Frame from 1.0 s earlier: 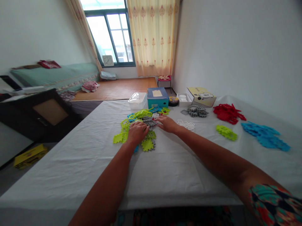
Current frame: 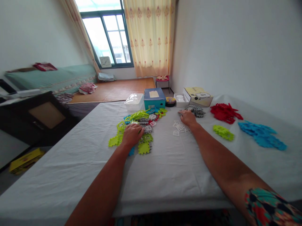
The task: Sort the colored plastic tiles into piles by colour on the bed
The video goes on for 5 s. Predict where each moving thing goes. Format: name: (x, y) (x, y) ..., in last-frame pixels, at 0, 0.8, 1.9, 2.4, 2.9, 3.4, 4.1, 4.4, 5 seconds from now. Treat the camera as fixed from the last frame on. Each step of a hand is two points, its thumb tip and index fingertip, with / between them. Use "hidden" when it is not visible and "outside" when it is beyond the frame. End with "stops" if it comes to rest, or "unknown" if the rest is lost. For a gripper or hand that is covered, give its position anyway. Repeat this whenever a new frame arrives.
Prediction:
gray gear tile: hidden hidden hidden (145, 130) (145, 130) (145, 130) (145, 130) (147, 128) (179, 114)
gray gear tile: (148, 129) (149, 128) (155, 130) (169, 116) (181, 114) (181, 113) (181, 113) (181, 113) hidden
left hand: (145, 129)/(143, 133) (144, 129)/(143, 132) (144, 128)/(142, 132) (144, 128)/(142, 132) (142, 127)/(141, 131) (144, 132)/(144, 126) (144, 132)/(146, 123) (144, 129)/(146, 123) (142, 128)/(145, 126)
right hand: (177, 116)/(177, 112) (153, 130)/(151, 130) (153, 135)/(152, 126) (166, 120)/(166, 114) (183, 117)/(179, 116) (169, 120)/(164, 117) (154, 128)/(150, 125) (150, 130)/(147, 128) (182, 115)/(178, 112)

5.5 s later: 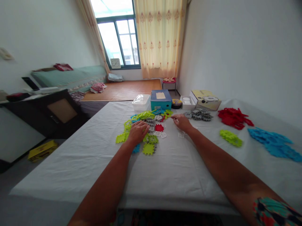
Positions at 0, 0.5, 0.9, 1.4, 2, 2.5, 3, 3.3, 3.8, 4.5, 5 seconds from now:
lime square toothed tile: (149, 149) (149, 149) (149, 149) (149, 149) (149, 149) (149, 149) (149, 149) (149, 149) (147, 151) (194, 126) (225, 137)
lime openwork toothed tile: (151, 139) (151, 139) (151, 139) (151, 139) (151, 139) (164, 121) (229, 125) (231, 137) (231, 137) (231, 137) hidden
right hand: (174, 120)/(171, 118) (164, 128)/(162, 127) (171, 123)/(172, 124) (165, 135)/(165, 133) (156, 145)/(152, 140) (166, 119)/(165, 118) (230, 121)/(229, 122) (232, 122)/(229, 122) (149, 159)/(146, 149) (197, 124)/(195, 123) (197, 129)/(194, 127)

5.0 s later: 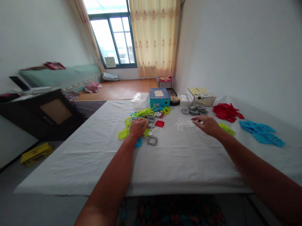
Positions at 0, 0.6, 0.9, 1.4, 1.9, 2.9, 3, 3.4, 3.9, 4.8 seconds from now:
red square toothed tile: (160, 124) (160, 124) (160, 124) (160, 124) (160, 124) (160, 124) (160, 124) (160, 124) (160, 124) (170, 126)
lime solid toothed tile: (147, 132) (147, 132) (147, 132) (147, 132) (147, 132) (147, 131) (149, 127) (201, 121) (220, 129) (220, 129)
gray toothed ring tile: (152, 141) (152, 141) (152, 141) (156, 140) (186, 110) stops
small white frame tile: (151, 133) (152, 132) (172, 120) hidden hidden hidden hidden hidden hidden hidden
right hand: (194, 122)/(192, 121) (151, 134)/(150, 134) (172, 120)/(170, 120) (157, 146)/(155, 141) (169, 118)/(168, 118) (149, 134)/(147, 132) (153, 129)/(151, 128) (202, 120)/(200, 119) (206, 123)/(206, 120) (173, 124)/(172, 125)

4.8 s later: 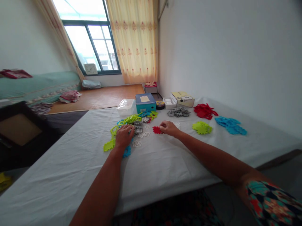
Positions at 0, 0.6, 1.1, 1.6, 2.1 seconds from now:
red square toothed tile: (158, 130) (214, 107) (209, 111) (198, 109) hidden
right hand: (160, 128)/(160, 129) (214, 107)/(215, 106) (208, 114)/(209, 111) unknown

